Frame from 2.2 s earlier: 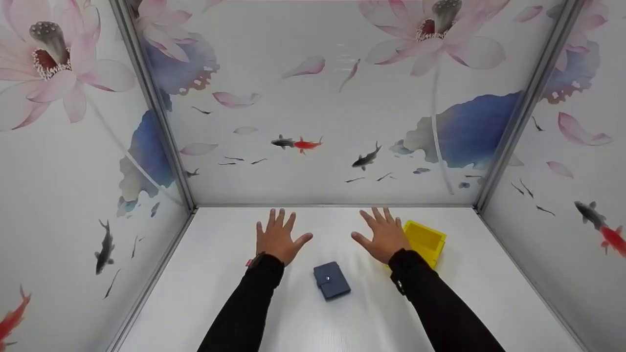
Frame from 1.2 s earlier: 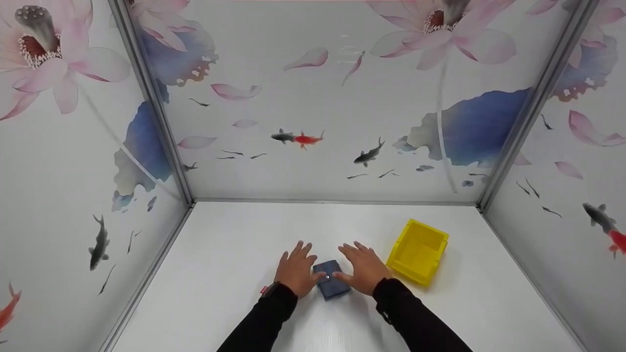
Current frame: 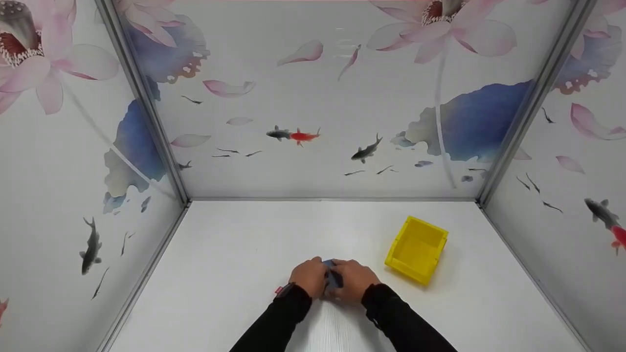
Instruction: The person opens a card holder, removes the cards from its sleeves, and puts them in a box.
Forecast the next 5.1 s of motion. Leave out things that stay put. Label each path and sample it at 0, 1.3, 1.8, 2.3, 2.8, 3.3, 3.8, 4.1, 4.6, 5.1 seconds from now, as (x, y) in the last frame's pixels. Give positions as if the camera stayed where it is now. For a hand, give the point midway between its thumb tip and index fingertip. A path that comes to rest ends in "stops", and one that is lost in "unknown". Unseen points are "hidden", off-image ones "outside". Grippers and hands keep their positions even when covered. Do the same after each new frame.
blue card holder: (332, 278) (327, 279) (322, 277) (323, 277) (339, 277) (344, 282) stops
left hand: (331, 277) (312, 279) (312, 283) (313, 284) (323, 284) (327, 278) stops
right hand: (333, 281) (333, 282) (328, 283) (331, 276) (355, 256) (367, 276) (355, 288) (348, 286) (343, 286) (343, 284)

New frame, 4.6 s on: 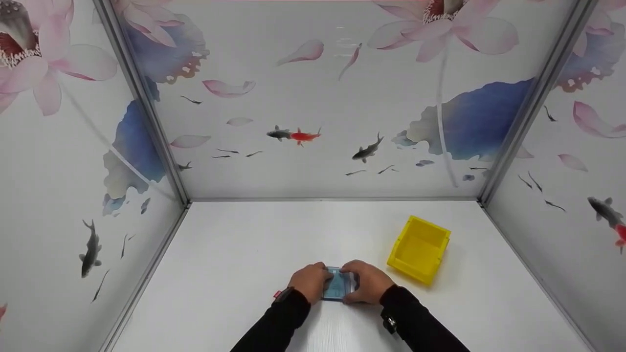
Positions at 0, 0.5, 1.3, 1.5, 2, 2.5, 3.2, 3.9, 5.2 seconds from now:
teal card: (335, 285) (335, 285) (337, 285) (341, 285) (346, 283) (352, 282) (380, 258) (414, 246) (412, 252)
right hand: (346, 286) (345, 285) (347, 288) (350, 290) (354, 290) (360, 286) (388, 261) (422, 249) (421, 256)

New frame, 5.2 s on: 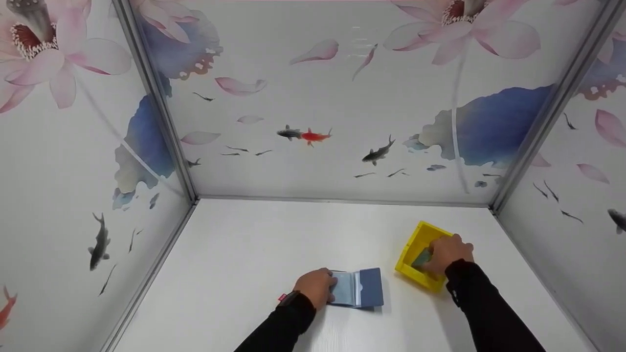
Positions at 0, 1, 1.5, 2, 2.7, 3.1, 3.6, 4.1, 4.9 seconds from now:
right hand: (430, 262) (424, 255) (369, 267) (344, 289) (341, 287) (344, 275) (363, 288) (367, 293) (355, 289)

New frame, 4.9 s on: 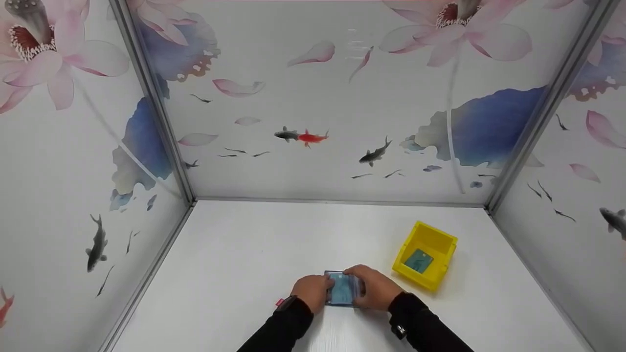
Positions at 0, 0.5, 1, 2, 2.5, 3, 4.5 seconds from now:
teal card: (341, 289) (341, 289) (342, 289) (349, 289) (353, 287) (361, 281) (420, 254)
right hand: (352, 288) (350, 290) (351, 290) (358, 296) (360, 293) (368, 286) (427, 260)

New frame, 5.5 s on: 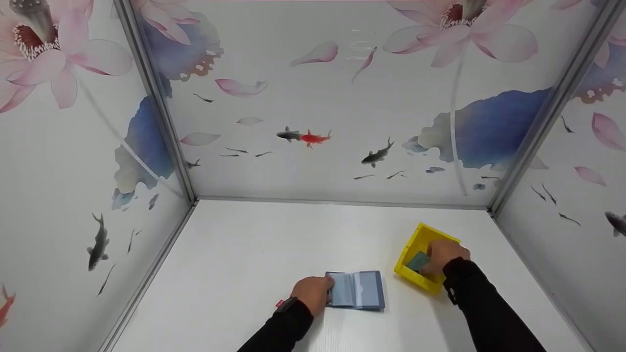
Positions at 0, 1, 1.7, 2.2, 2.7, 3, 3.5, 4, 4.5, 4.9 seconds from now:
right hand: (430, 265) (405, 256) (354, 288) (342, 291) (341, 289) (343, 286) (347, 281) (357, 276) (358, 289) (355, 289)

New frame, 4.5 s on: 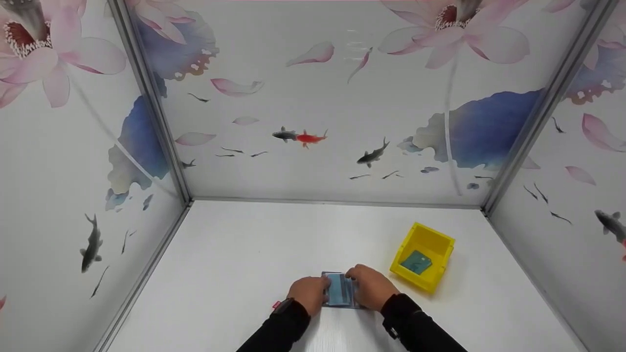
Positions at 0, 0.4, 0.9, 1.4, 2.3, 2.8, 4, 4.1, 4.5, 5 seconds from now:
teal card with dark stripe: (338, 289) (338, 289) (338, 289) (338, 289) (340, 290) (347, 289) (367, 274) (370, 271) (384, 260) (407, 254)
right hand: (355, 289) (351, 288) (349, 291) (348, 291) (352, 295) (355, 296) (374, 280) (377, 278) (391, 268) (412, 261)

